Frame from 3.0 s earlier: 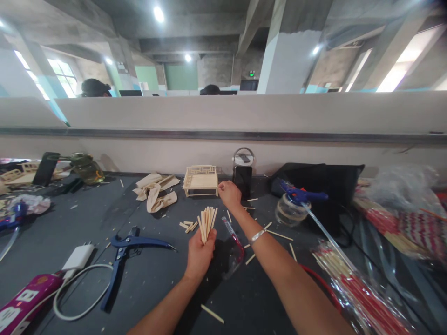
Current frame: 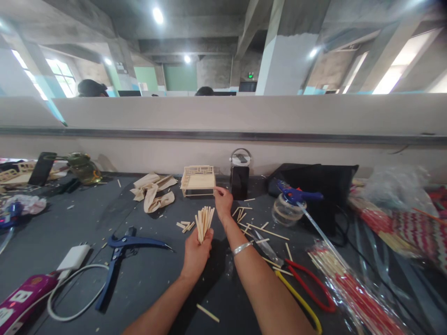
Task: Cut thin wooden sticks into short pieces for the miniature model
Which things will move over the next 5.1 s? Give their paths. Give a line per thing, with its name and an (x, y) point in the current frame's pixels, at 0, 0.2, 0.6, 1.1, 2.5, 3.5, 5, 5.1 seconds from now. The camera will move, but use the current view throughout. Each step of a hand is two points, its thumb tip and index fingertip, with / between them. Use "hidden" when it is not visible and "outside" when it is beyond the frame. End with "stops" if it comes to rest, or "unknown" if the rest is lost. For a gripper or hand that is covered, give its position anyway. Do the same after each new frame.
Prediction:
bundle of thin wooden sticks: (204, 224) (203, 223) (204, 224) (204, 224) (204, 224) (204, 225) (196, 224) (191, 225)
single thin wooden stick: (203, 189) (203, 189) (203, 189) (203, 188) (200, 194) hidden (194, 195) (196, 203)
left hand: (213, 230)/(209, 237) (213, 229)/(209, 239) (213, 229)/(209, 239) (213, 230)/(210, 238) (212, 230)/(208, 239) (211, 230)/(210, 237) (208, 227)/(207, 236) (201, 225)/(203, 233)
right hand: (217, 191)/(213, 188) (217, 191)/(213, 188) (216, 191)/(213, 188) (216, 191)/(213, 187) (211, 192)/(208, 190) (206, 188)/(203, 189) (206, 189)/(205, 190) (209, 197)/(208, 199)

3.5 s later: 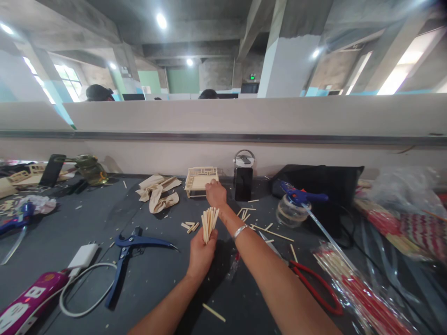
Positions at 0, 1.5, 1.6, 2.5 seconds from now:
bundle of thin wooden sticks: (209, 225) (201, 224) (196, 225) (219, 240)
left hand: (216, 230)/(214, 237) (213, 227)/(212, 236) (206, 225)/(208, 234) (233, 250)/(227, 242)
right hand: (210, 189)/(207, 190) (210, 190)/(209, 191) (213, 198)/(213, 200) (205, 254)/(204, 238)

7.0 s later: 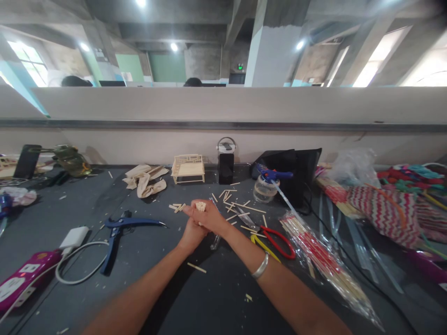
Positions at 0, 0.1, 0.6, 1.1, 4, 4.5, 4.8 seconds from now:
right hand: (184, 209)/(195, 217) (184, 207)/(195, 216) (185, 211)/(197, 219) (185, 212)/(197, 219) (183, 205)/(187, 196) (184, 204)/(186, 200) (185, 202)/(186, 199)

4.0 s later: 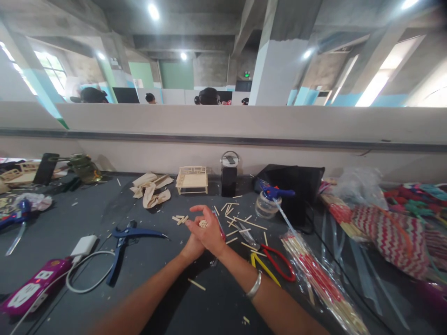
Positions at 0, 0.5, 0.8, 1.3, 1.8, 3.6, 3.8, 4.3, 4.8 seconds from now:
bundle of thin wooden sticks: (203, 225) (202, 226) (202, 224) (214, 233) (220, 267) (231, 291) (234, 277) (223, 258) (220, 248)
right hand: (187, 222)/(191, 212) (188, 221)/(190, 216) (188, 219)/(190, 216) (196, 227)/(198, 223) (225, 269)/(232, 223) (216, 283)/(215, 297) (214, 271)/(220, 286) (211, 241)/(219, 250) (226, 231)/(225, 239)

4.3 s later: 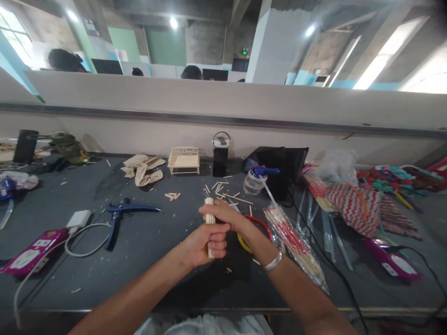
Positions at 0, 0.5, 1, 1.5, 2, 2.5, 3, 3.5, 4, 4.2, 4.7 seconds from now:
bundle of thin wooden sticks: (210, 223) (208, 216) (210, 222) (202, 223) (207, 231) (210, 239) (210, 246) (209, 252) (208, 253) (207, 250) (212, 253)
scissors with red and yellow handles: (249, 227) (249, 227) (244, 225) (251, 222) (254, 249) (243, 247) (244, 251) (243, 257) (245, 256) (245, 254) (242, 254)
left hand: (230, 229)/(217, 233) (226, 224)/(218, 228) (196, 226)/(206, 219) (186, 228)/(196, 219) (195, 236)/(207, 231) (197, 244)/(212, 234) (193, 243)/(206, 232) (195, 242)/(204, 234) (196, 243)/(205, 236) (195, 242)/(204, 236) (197, 246)/(206, 236)
right hand: (200, 211)/(206, 218) (213, 200)/(212, 209) (249, 235)/(250, 217) (249, 234)/(246, 223) (242, 250)/(245, 230) (238, 249)/(233, 234) (239, 252)/(232, 238) (242, 260)/(231, 241) (247, 263)/(232, 238) (245, 256)/(231, 234) (244, 256)/(228, 232)

